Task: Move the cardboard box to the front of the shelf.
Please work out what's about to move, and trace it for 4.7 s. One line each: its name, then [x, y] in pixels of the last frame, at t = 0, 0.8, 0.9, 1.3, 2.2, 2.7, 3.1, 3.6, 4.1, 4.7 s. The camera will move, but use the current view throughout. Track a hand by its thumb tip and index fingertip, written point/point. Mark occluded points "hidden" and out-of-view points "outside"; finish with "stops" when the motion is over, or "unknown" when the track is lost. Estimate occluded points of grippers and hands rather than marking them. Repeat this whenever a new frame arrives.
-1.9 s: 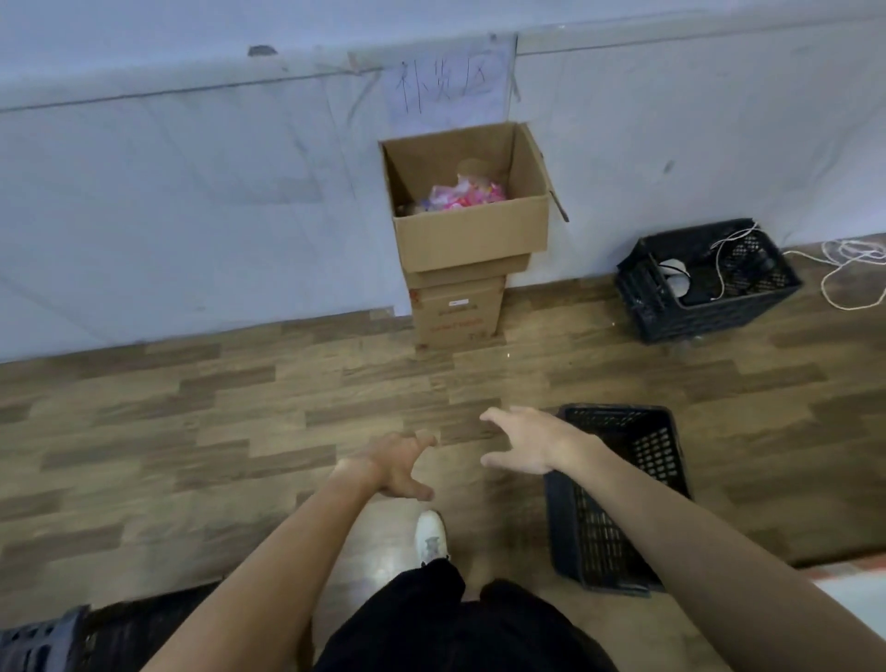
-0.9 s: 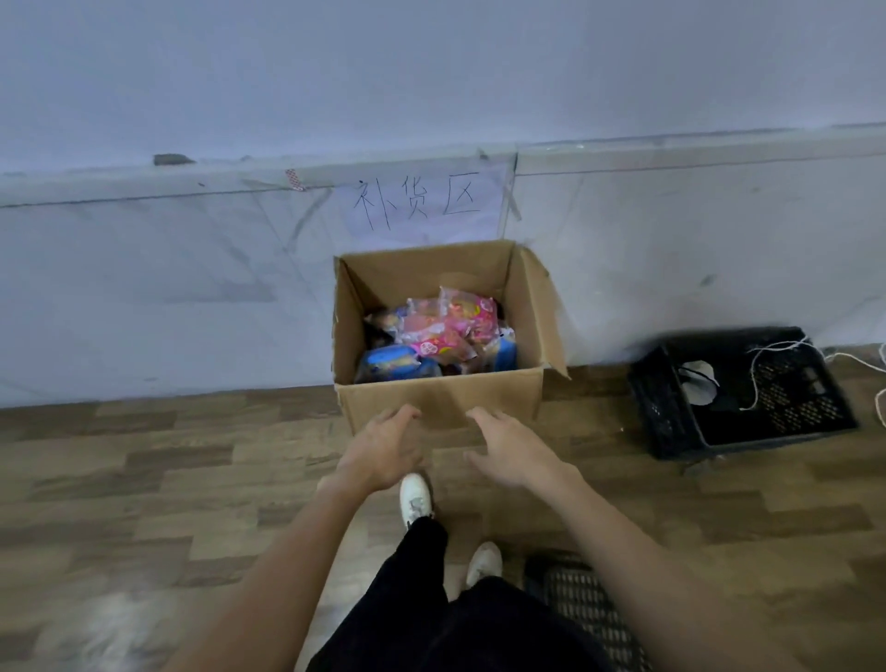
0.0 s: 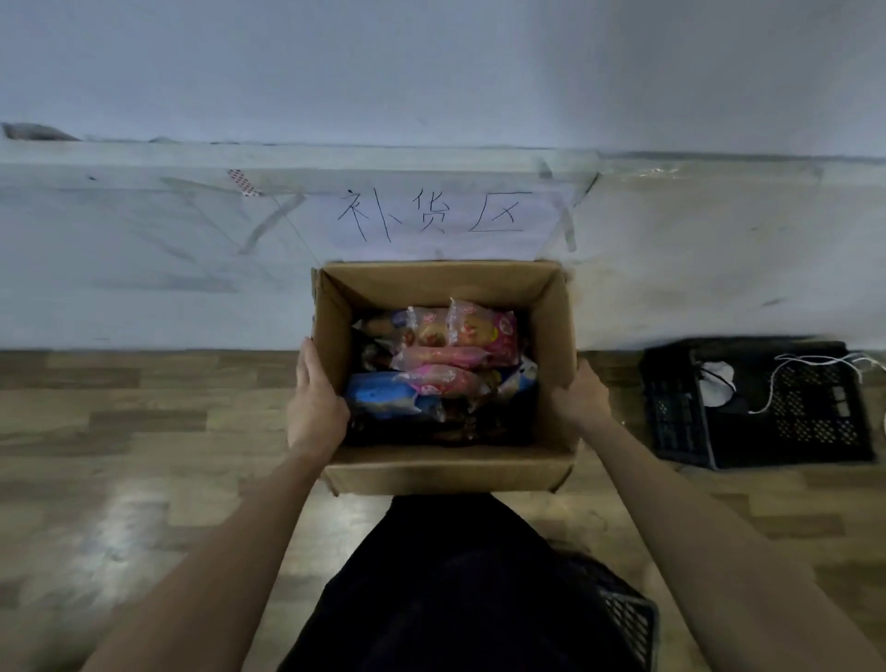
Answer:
open cardboard box: [443, 374] [400, 403] [375, 413] [249, 466] outside outside outside outside outside outside
left hand: [335, 405]/[308, 344] [257, 457]/[248, 464] [233, 488]/[226, 495] [114, 623]/[114, 635] outside outside outside outside outside outside
right hand: [555, 387]/[571, 366] [507, 370]/[517, 362] [479, 365]/[487, 353] [332, 383]/[341, 373] [27, 362]/[44, 349] outside outside outside outside outside

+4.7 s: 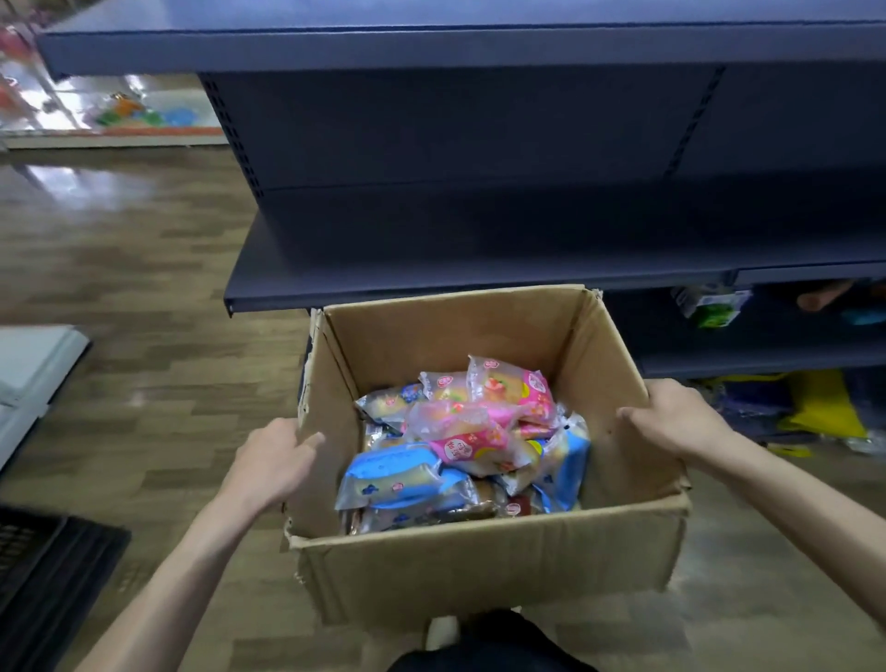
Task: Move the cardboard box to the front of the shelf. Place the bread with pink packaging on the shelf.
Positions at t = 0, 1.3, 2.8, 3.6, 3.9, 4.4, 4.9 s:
open cardboard box: [482, 450] [420, 393] [418, 402] stops
pink packaged bread: [480, 449] [480, 449] [480, 449] [451, 392] [440, 376] [413, 350] [303, 198]
left hand: [319, 432]/[307, 455] [297, 391]/[286, 406] [388, 421]/[391, 380] [409, 415]/[380, 355] [436, 412]/[402, 350] [379, 372]/[370, 326] [238, 211]/[234, 137]
right hand: [618, 410]/[624, 411] [538, 384]/[543, 381] [423, 402]/[421, 375] [463, 356]/[460, 361] [448, 349]/[446, 354] [448, 331]/[450, 305] [361, 167]/[352, 87]

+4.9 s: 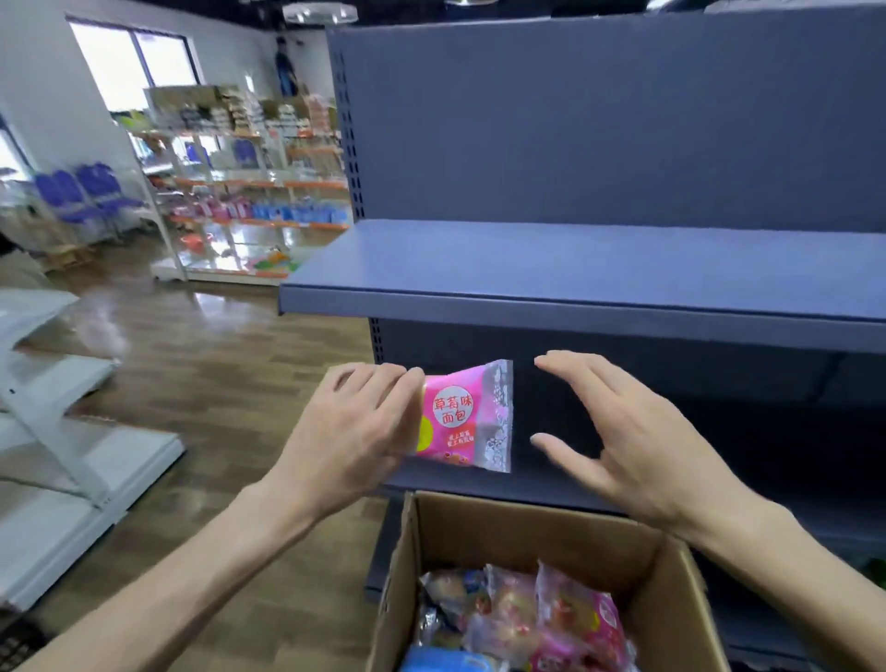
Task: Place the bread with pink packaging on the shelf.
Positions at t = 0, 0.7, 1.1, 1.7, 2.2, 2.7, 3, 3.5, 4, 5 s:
pink packaged bread: [446, 416] [417, 222] [407, 193] [411, 196] [409, 201] [404, 201] [404, 201] [396, 201] stops
left hand: [397, 441]/[411, 379] [386, 233]/[388, 208] [381, 212]/[383, 185] [386, 199]/[390, 183] [408, 218]/[398, 182] [410, 204]/[397, 198] [418, 207]/[399, 193] [395, 221]/[395, 198] [431, 336]/[439, 331] [498, 635]/[522, 603]
right hand: [540, 439]/[539, 363] [477, 230]/[478, 174] [460, 204]/[463, 172] [435, 196]/[440, 179] [445, 223]/[451, 198] [443, 221]/[448, 200] [444, 219]/[449, 199] [456, 200]/[461, 179] [490, 315]/[489, 270] outside/[570, 601]

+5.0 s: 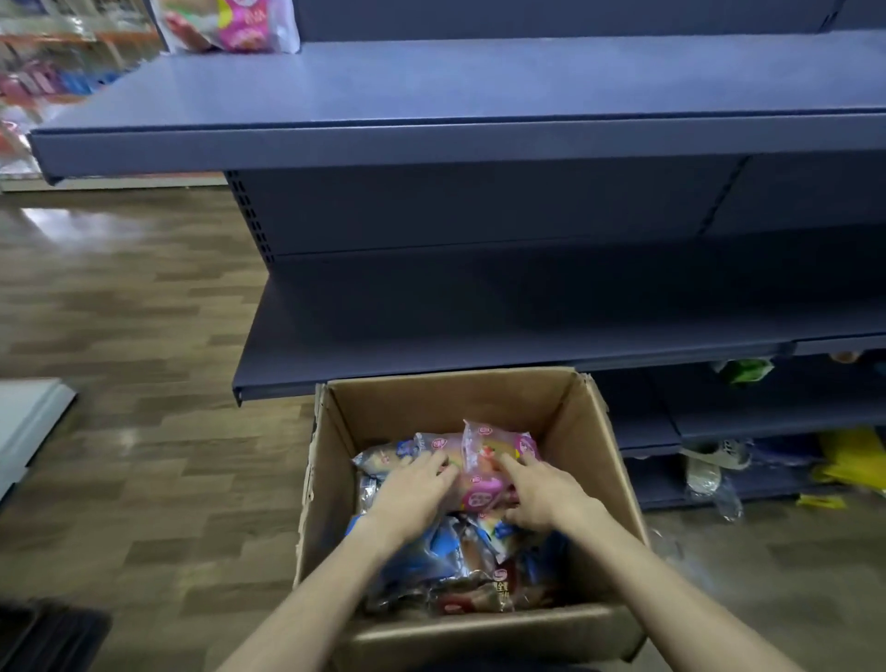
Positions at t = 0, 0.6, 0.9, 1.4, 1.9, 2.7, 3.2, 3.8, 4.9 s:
pink packaged bread: [475, 489] [475, 489] [474, 489] [456, 422] [418, 409] [396, 222] outside outside outside
left hand: [430, 492]/[451, 461] [440, 494]/[457, 451] [439, 486]/[452, 462] [445, 435]/[444, 404] [417, 422]/[410, 395] [324, 276]/[268, 131] [223, 80]/outside [182, 26]/outside [184, 38]/[138, 10]
right hand: [499, 515]/[494, 448] [509, 517]/[504, 454] [512, 513]/[506, 456] [484, 471]/[484, 389] [467, 436]/[456, 367] [463, 259]/[456, 160] [400, 68]/outside outside [257, 42]/outside

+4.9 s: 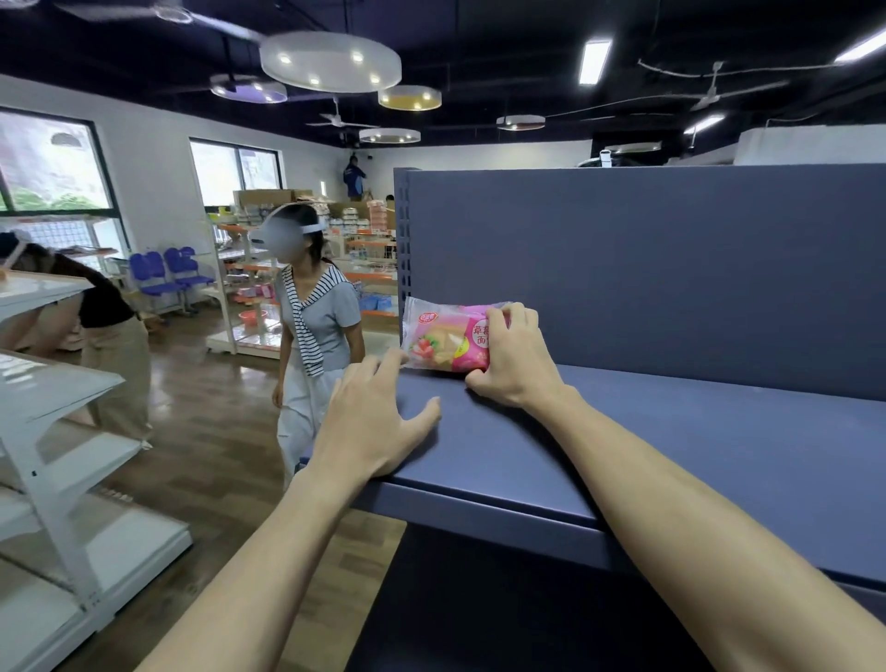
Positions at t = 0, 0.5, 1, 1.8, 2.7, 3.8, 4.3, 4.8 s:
left hand: [438, 398]/[408, 365] [433, 393]/[404, 376] [431, 390]/[407, 377] [431, 385]/[408, 372] [473, 468]/[478, 426] outside outside outside
right hand: [478, 371]/[490, 327] [469, 369]/[484, 327] [465, 372]/[478, 314] [429, 354]/[420, 336] [580, 466]/[584, 402] outside outside outside

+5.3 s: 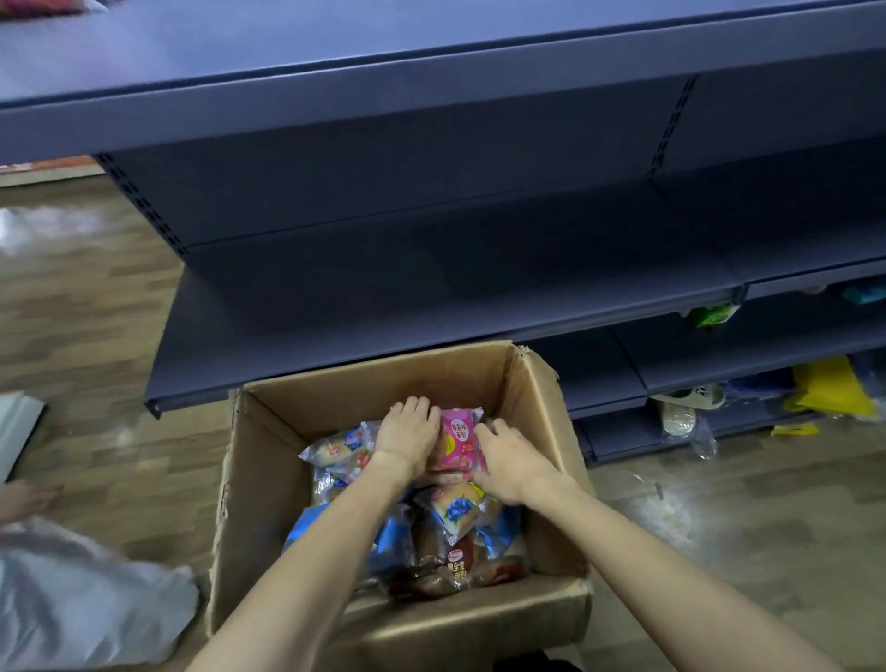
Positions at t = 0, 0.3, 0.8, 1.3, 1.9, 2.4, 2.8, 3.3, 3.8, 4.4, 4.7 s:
pink packaged bread: [448, 439] [431, 438] [350, 419] [66, 228] outside outside outside outside outside outside outside
left hand: [418, 453]/[428, 411] [393, 454]/[409, 408] [306, 460]/[316, 402] [24, 277]/outside outside outside outside outside outside outside outside
right hand: [468, 471]/[475, 427] [458, 463]/[463, 419] [376, 464]/[387, 357] [187, 315]/[72, 124] [1, 41]/outside outside outside outside outside outside outside

